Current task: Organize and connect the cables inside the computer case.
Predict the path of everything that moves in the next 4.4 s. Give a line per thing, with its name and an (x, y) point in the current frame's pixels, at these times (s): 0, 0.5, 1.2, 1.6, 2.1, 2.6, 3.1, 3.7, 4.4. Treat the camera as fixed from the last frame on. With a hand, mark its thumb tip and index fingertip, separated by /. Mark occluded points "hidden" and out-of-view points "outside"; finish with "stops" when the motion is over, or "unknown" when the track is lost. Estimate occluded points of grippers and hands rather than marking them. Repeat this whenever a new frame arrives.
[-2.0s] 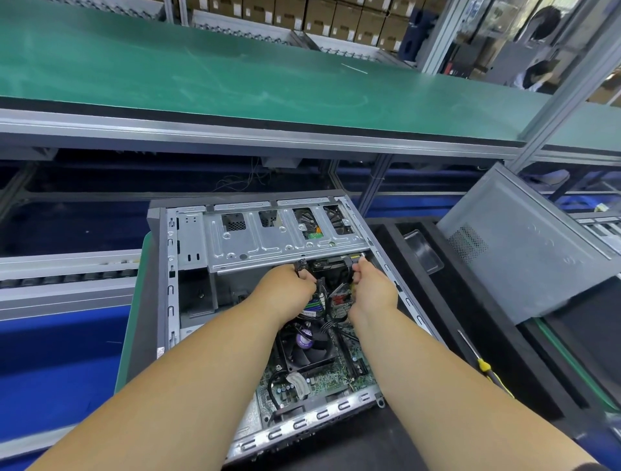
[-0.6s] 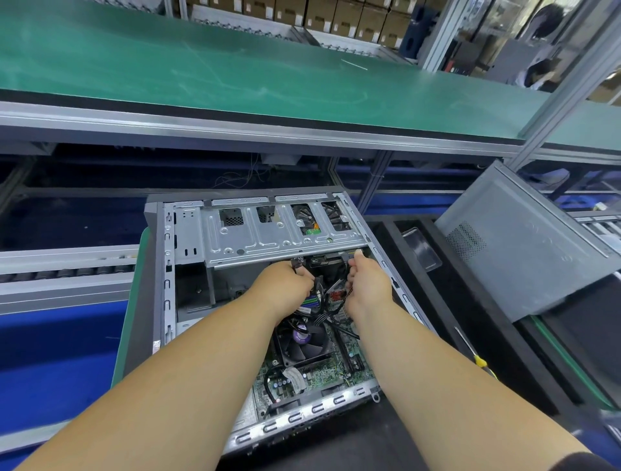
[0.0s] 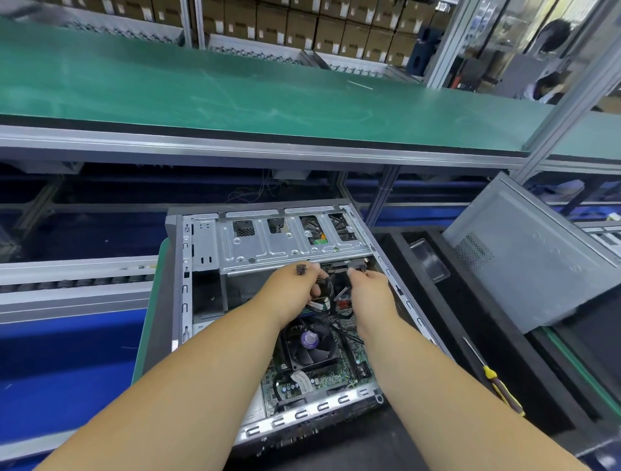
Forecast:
black cable bundle: (336, 290) (342, 286) (350, 280) stops
yellow and black power cable: (302, 270) (306, 279) (290, 287) (272, 287) (295, 290) (300, 302) (293, 287) (291, 284) (287, 283)
left hand: (314, 260)/(328, 276) (305, 283)/(317, 292) (293, 275)/(291, 280) (273, 280)/(275, 271) (285, 293)/(293, 293) (287, 303)/(302, 307) (280, 301)/(276, 293) (256, 322)/(270, 309) (257, 310)/(260, 310)
right hand: (350, 268)/(355, 276) (302, 267)/(303, 270) (287, 286)/(287, 287) (281, 281)/(266, 292) (302, 285)/(297, 299) (295, 311)/(301, 293) (314, 295)/(308, 282) (310, 291)/(306, 289) (310, 292)/(303, 287)

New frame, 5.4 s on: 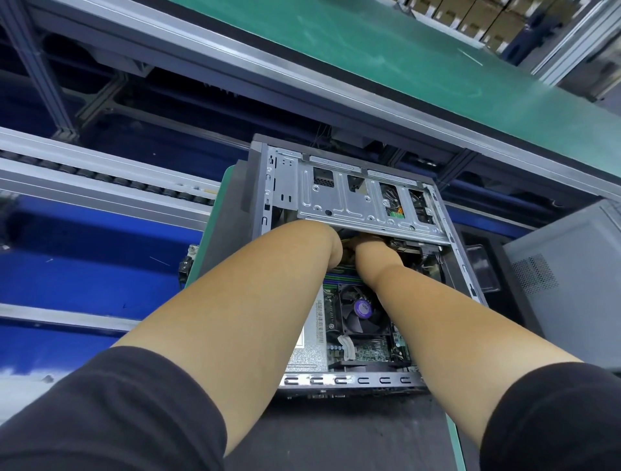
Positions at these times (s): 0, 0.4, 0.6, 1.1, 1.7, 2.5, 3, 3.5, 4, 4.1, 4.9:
left hand: (313, 267)/(314, 264) (314, 267)/(315, 265) (316, 266)/(316, 266) (316, 262)/(315, 264) (323, 265)/(319, 271) (343, 384)/(349, 401) outside unknown
right hand: (362, 258)/(350, 250) (359, 259)/(350, 254) (357, 258)/(349, 249) (358, 258)/(352, 252) (349, 273)/(345, 266) (386, 371)/(404, 378) outside unknown

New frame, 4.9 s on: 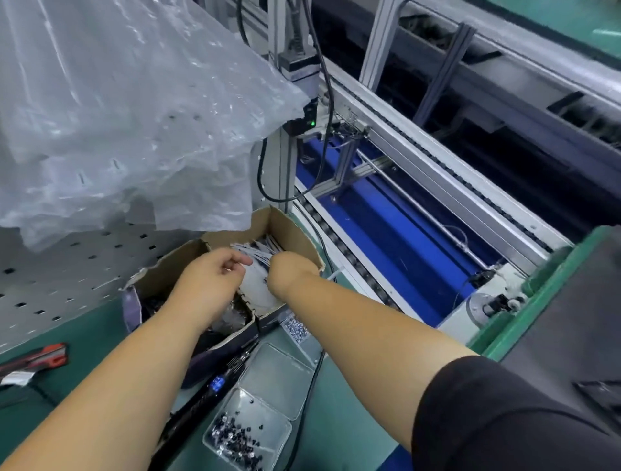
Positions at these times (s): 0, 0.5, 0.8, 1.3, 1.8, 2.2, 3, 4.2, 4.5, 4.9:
white zip tie: hidden (262, 249) (330, 248) outside outside outside outside outside outside outside
left hand: (239, 266)/(252, 262) (247, 260)/(244, 251) (337, 255)/(338, 257) outside outside outside outside outside outside outside
right hand: (281, 275)/(278, 271) (294, 250)/(279, 247) (366, 253)/(355, 254) outside outside outside outside outside outside outside

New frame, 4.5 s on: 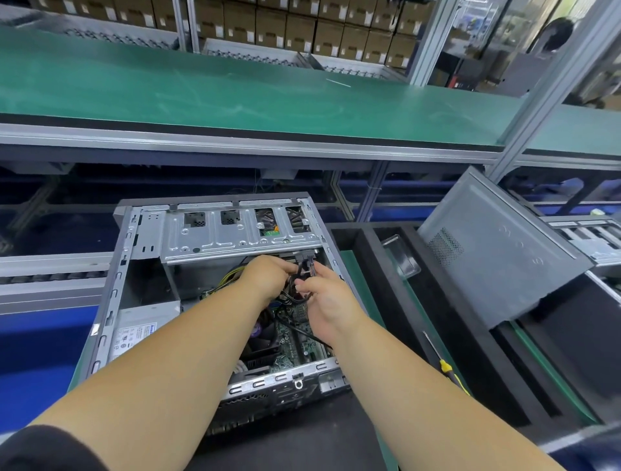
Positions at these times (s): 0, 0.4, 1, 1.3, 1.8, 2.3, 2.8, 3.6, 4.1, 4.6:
black cable bundle: (297, 286) (288, 287) stops
left hand: (275, 281)/(297, 271) (273, 272)/(281, 268) (279, 264)/(284, 269) (285, 267)/(286, 266) (280, 268)/(287, 266) (282, 269)/(291, 268) (287, 271)/(286, 261) (248, 264)/(262, 259) (280, 268)/(276, 269) (275, 279)/(276, 280)
right hand: (297, 292)/(311, 266) (301, 290)/(310, 249) (305, 262)/(303, 248) (304, 266)/(298, 264) (303, 267)/(296, 265) (300, 267)/(295, 267) (296, 272)/(290, 267) (315, 264)/(306, 260) (315, 274)/(301, 269) (314, 276)/(299, 266)

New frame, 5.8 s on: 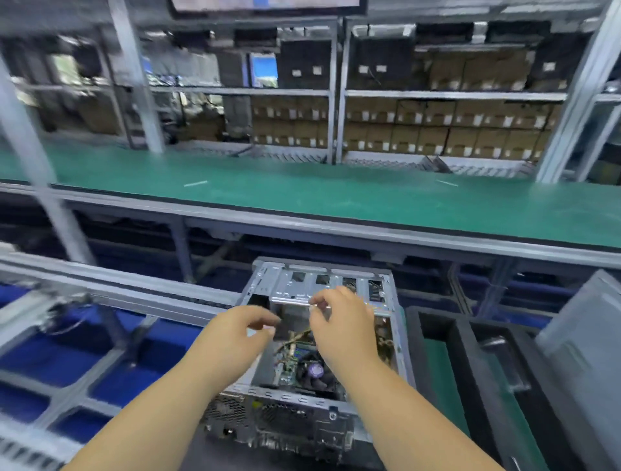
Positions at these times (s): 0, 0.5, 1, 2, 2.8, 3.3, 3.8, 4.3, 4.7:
clear plastic air cushion: hidden hidden outside outside outside outside (53, 268) (245, 290) (290, 301)
left hand: (273, 327)/(283, 324) (98, 334)/(111, 325) outside outside outside outside (82, 262)/(92, 285) (290, 290)/(290, 294) (334, 317)/(340, 320)
right hand: (314, 306)/(307, 304) (157, 306)/(147, 309) outside outside outside outside (253, 286)/(217, 281) (354, 342)/(349, 274) (354, 376)/(336, 296)

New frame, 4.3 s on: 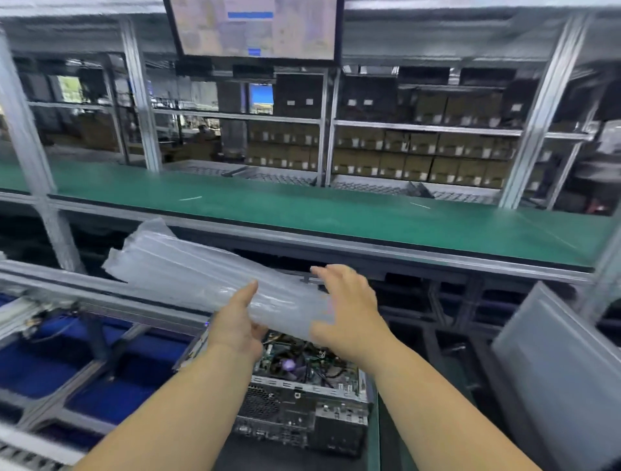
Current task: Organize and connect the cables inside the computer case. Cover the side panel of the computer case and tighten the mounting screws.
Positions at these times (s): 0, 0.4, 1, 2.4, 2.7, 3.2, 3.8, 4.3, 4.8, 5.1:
clear plastic air cushion: (223, 280) (263, 294) (278, 325) (290, 349) (301, 353) (279, 344) (293, 356) stops
left hand: (262, 282)/(262, 287) (300, 307)/(306, 312) (251, 307)/(249, 285) (290, 331)/(295, 332) (306, 336)/(298, 333) (317, 382)/(316, 348) (289, 386)/(311, 342) (338, 334)/(343, 330) (469, 374)/(478, 373) (556, 400)/(569, 399)
right hand: (310, 321)/(310, 268) (314, 357)/(302, 289) (313, 355)/(310, 345) (287, 351)/(290, 329) (322, 349)/(323, 336) (322, 383)/(327, 350) (309, 374)/(316, 344) (350, 325)/(348, 321) (558, 378)/(553, 368) outside

